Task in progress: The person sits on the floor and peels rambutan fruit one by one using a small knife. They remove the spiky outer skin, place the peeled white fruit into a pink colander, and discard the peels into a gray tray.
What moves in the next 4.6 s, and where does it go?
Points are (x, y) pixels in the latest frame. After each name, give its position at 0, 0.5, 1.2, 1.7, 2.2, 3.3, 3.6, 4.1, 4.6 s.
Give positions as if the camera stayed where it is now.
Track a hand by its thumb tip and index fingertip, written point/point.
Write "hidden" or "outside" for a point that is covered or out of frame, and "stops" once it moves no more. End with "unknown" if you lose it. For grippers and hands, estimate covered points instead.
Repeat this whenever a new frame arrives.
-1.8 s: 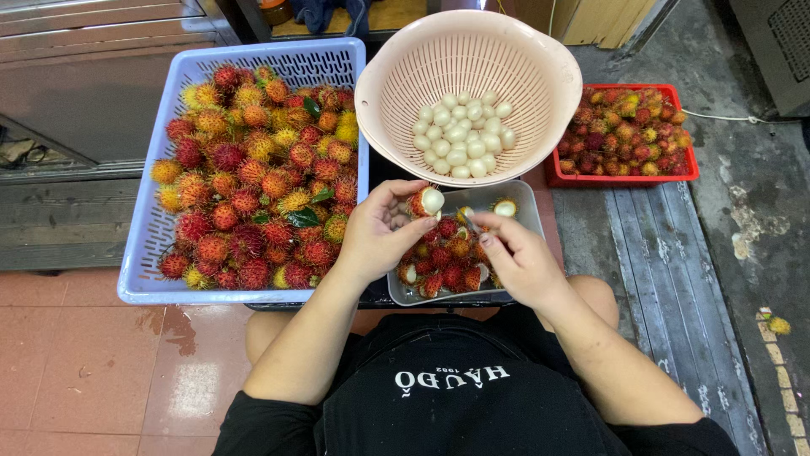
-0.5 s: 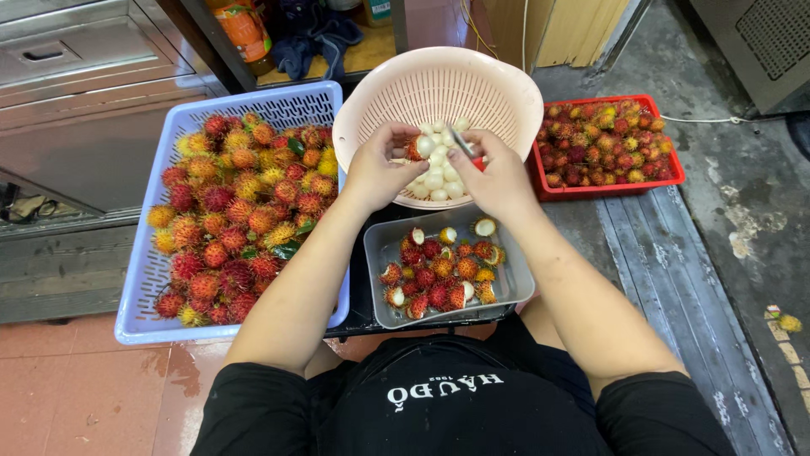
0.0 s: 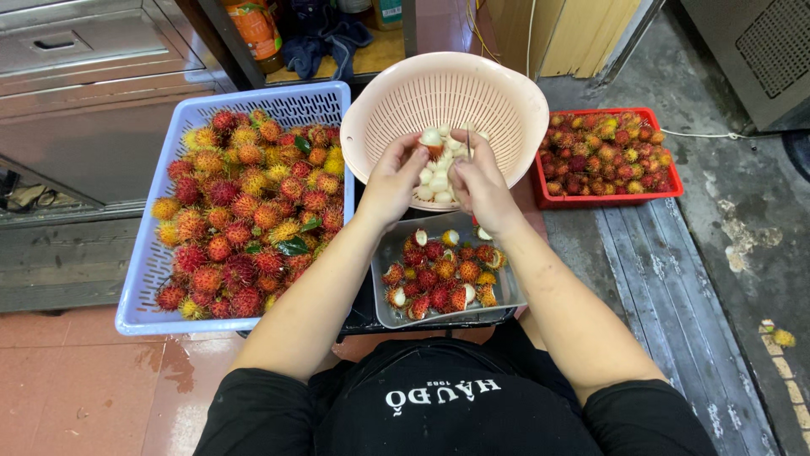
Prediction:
small red-handled knife: (470, 155) (457, 197) (452, 182) (448, 170) (452, 174) (458, 156) (460, 141) (476, 111) (504, 119)
half-peeled red rambutan: (432, 143) (431, 154) (436, 157) (441, 156) (443, 139) (440, 119) (438, 104) (442, 90) (404, 110)
left hand: (425, 152)/(427, 136) (431, 168)/(432, 141) (435, 168)/(434, 145) (433, 166)/(442, 143) (434, 150)/(443, 127) (432, 133)/(441, 117) (430, 110)/(438, 98) (439, 106)/(439, 74) (416, 130)/(400, 101)
right hand: (459, 160)/(451, 134) (456, 182)/(441, 147) (444, 171)/(437, 142) (453, 172)/(442, 142) (457, 148)/(446, 119) (456, 128)/(442, 103) (456, 114)/(440, 91) (464, 85)/(449, 90) (500, 101)/(475, 92)

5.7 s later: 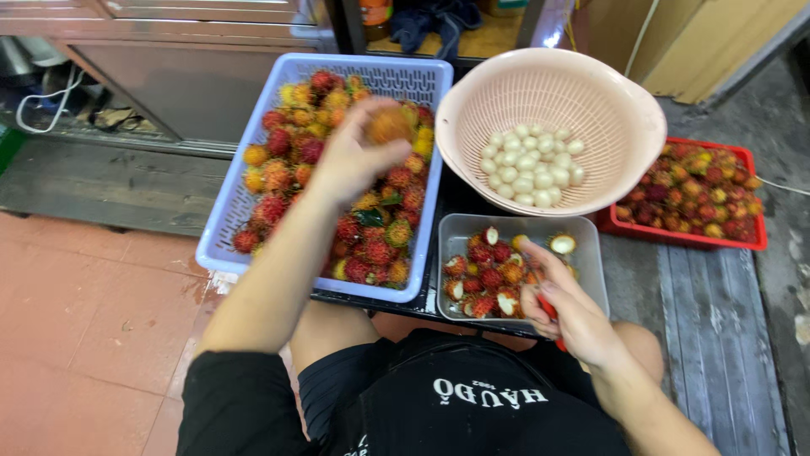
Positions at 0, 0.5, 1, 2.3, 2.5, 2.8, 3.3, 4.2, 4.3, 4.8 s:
small red-handled knife: (544, 301) (547, 283) (548, 293) (573, 284) (582, 288) (582, 287) (574, 251) (565, 153) (563, 145) (600, 178)
yellow-orange rambutan: (387, 125) (546, 240) (550, 251) (537, 264) (539, 260) (545, 248) (532, 164) (559, 186) stops
left hand: (407, 150)/(397, 103) (525, 254)/(526, 214) (531, 272)/(530, 227) (512, 272)/(538, 245) (508, 259)/(535, 242) (508, 235)/(540, 239) (516, 129)/(517, 152) (532, 108)/(529, 135) (532, 117)/(537, 137) (513, 192)/(530, 193)
right hand: (543, 285)/(521, 246) (549, 268)/(542, 219) (546, 262)/(540, 231) (574, 264)/(552, 269) (586, 262)/(600, 303) (590, 264)/(579, 285) (577, 244)/(563, 211) (563, 171)/(564, 169) (564, 154)/(559, 157) (610, 157)/(597, 160)

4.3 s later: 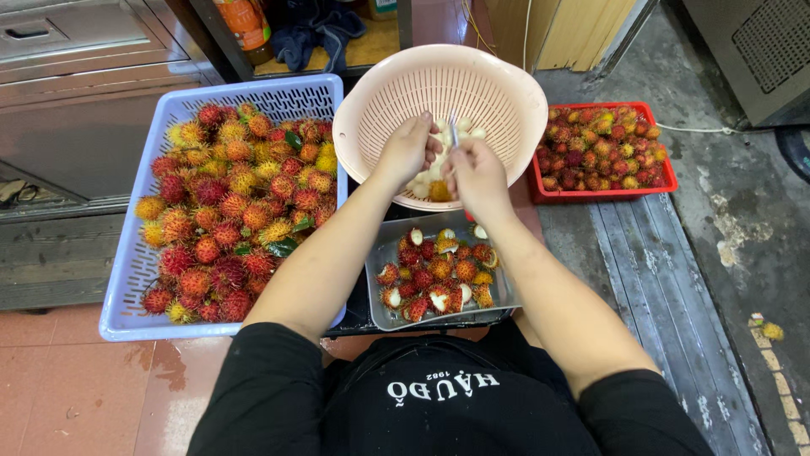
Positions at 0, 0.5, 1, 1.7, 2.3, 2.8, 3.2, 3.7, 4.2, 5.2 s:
small red-handled knife: (453, 139) (492, 164) (446, 139) (440, 131) (482, 141) (471, 238) (484, 277) (454, 268) (466, 284) hidden
yellow-orange rambutan: (439, 191) (442, 187) (420, 120) (422, 123) (405, 207) hidden hidden hidden hidden hidden
yellow rambutan with orange patch: hidden hidden hidden hidden hidden hidden (238, 124) (383, 217) (438, 241) (447, 257)
left hand: (426, 117)/(437, 135) (425, 192)/(442, 189) (423, 122)/(428, 111) (425, 130)/(418, 112) (415, 219)/(415, 203) (223, 133)/(215, 126) (246, 143)/(216, 127) (396, 244)/(379, 196) (443, 264)/(423, 226) (442, 278)/(443, 254)
right hand: (456, 148)/(453, 151) (496, 143)/(486, 147) (448, 156)/(451, 149) (447, 149)/(448, 142) (483, 158)/(493, 144) (477, 253)/(459, 235) (489, 271)/(459, 265) (458, 275)/(440, 234) (468, 270)/(449, 230) (457, 275)/(451, 242)

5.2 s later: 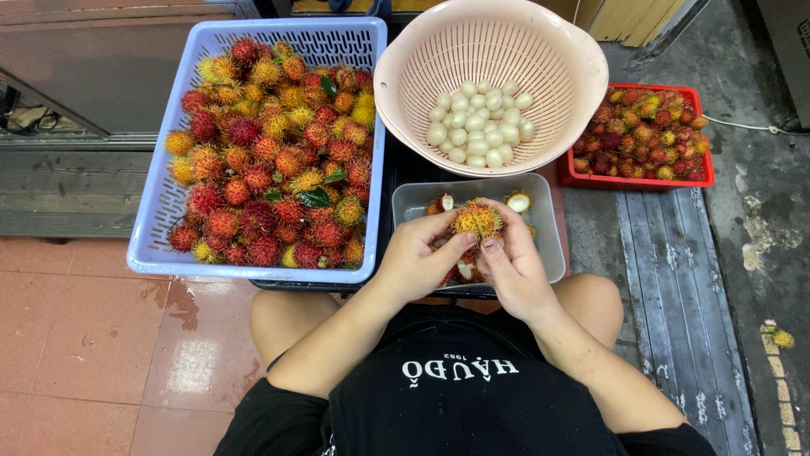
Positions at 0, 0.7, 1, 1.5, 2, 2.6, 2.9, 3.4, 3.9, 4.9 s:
small red-handled knife: hidden (486, 248) (506, 243) (503, 236) (484, 141) (481, 114) (497, 119) (527, 155) (539, 222) (482, 229)
yellow rambutan with orange patch: (477, 222) (470, 235) (473, 230) (446, 163) (462, 122) (457, 103) (447, 95) hidden hidden hidden
left hand: (471, 243)/(472, 218) (467, 251)/(465, 228) (457, 242)/(472, 228) (426, 160)/(448, 149) (454, 130)/(460, 103) (452, 109)/(452, 84) (442, 96)/(445, 77) (396, 169)/(398, 150) (252, 66)/(241, 45) (455, 221)/(450, 186)
right hand: (487, 241)/(482, 206) (491, 237)/(475, 221) (509, 228)/(480, 219) (505, 222)/(505, 190) (491, 163)/(490, 146) (491, 135)/(488, 122) (505, 130)/(503, 130) (522, 168)/(524, 149) (534, 234)/(529, 207) (487, 225)/(473, 183)

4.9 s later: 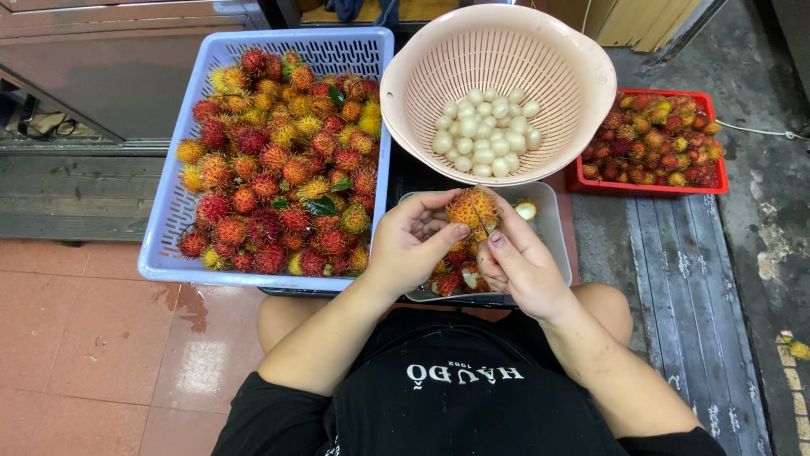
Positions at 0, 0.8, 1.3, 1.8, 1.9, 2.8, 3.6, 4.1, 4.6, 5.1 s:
small red-handled knife: (489, 238) hidden hidden (521, 242) (526, 244) (470, 211) (471, 198) (487, 196) (468, 211) (476, 211)
orange-red rambutan: (472, 212) (471, 229) (470, 230) (458, 228) (449, 215) (463, 205) (463, 195) (472, 193) (464, 206) (468, 208)
left hand: (462, 230)/(457, 195) (462, 235)/(470, 214) (472, 247)/(462, 211) (449, 237)/(467, 206) (438, 232)/(454, 196) (464, 224)/(455, 187) (462, 211)/(456, 181) (467, 206)/(471, 176) (469, 219)/(469, 189) (466, 221)/(473, 190)
right hand: (493, 235)/(480, 192) (476, 241)/(470, 208) (485, 238)/(468, 213) (524, 227)/(492, 213) (528, 228)/(499, 216) (481, 228)/(473, 185) (476, 210)/(473, 184) (492, 207)/(480, 185) (475, 223)/(472, 184) (485, 223)/(472, 189)

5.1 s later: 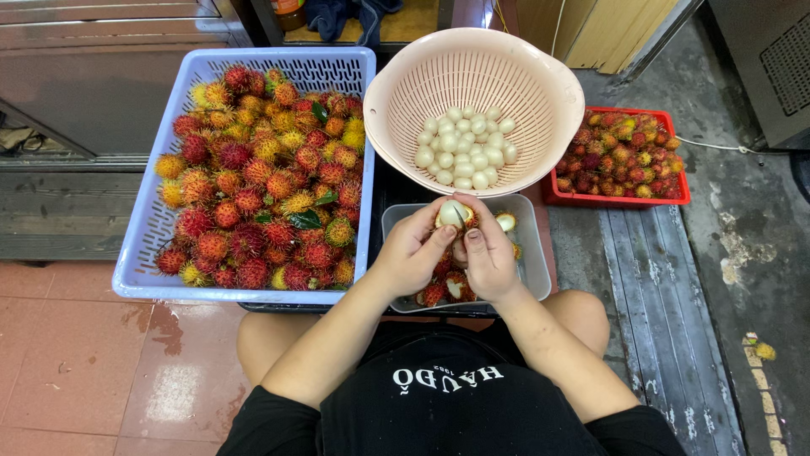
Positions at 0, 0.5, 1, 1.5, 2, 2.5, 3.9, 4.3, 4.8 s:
small red-handled knife: (462, 219) (484, 231) (482, 215) (517, 214) (555, 213) (557, 238) (478, 236) hidden hidden
orange-red rambutan: (454, 217) (447, 221) (447, 176) (437, 147) hidden hidden hidden hidden hidden
dark red rambutan: (195, 149) (195, 149) (195, 149) (195, 149) (208, 159) (220, 167) (471, 225) stops
left hand: (452, 228)/(459, 199) (443, 235)/(466, 204) (452, 196)/(453, 157) (444, 173)/(442, 139) (317, 170)/(310, 142) (232, 188)/(238, 151) (463, 236)/(461, 201) (466, 246)/(460, 206) (465, 246)/(464, 213)
right hand: (471, 230)/(457, 199) (492, 211)/(461, 205) (488, 220)/(484, 187) (518, 174)/(532, 149) (537, 217)/(556, 175) (542, 244)/(552, 199) (486, 247)/(482, 203) (481, 237)/(474, 205) (482, 246)/(477, 207)

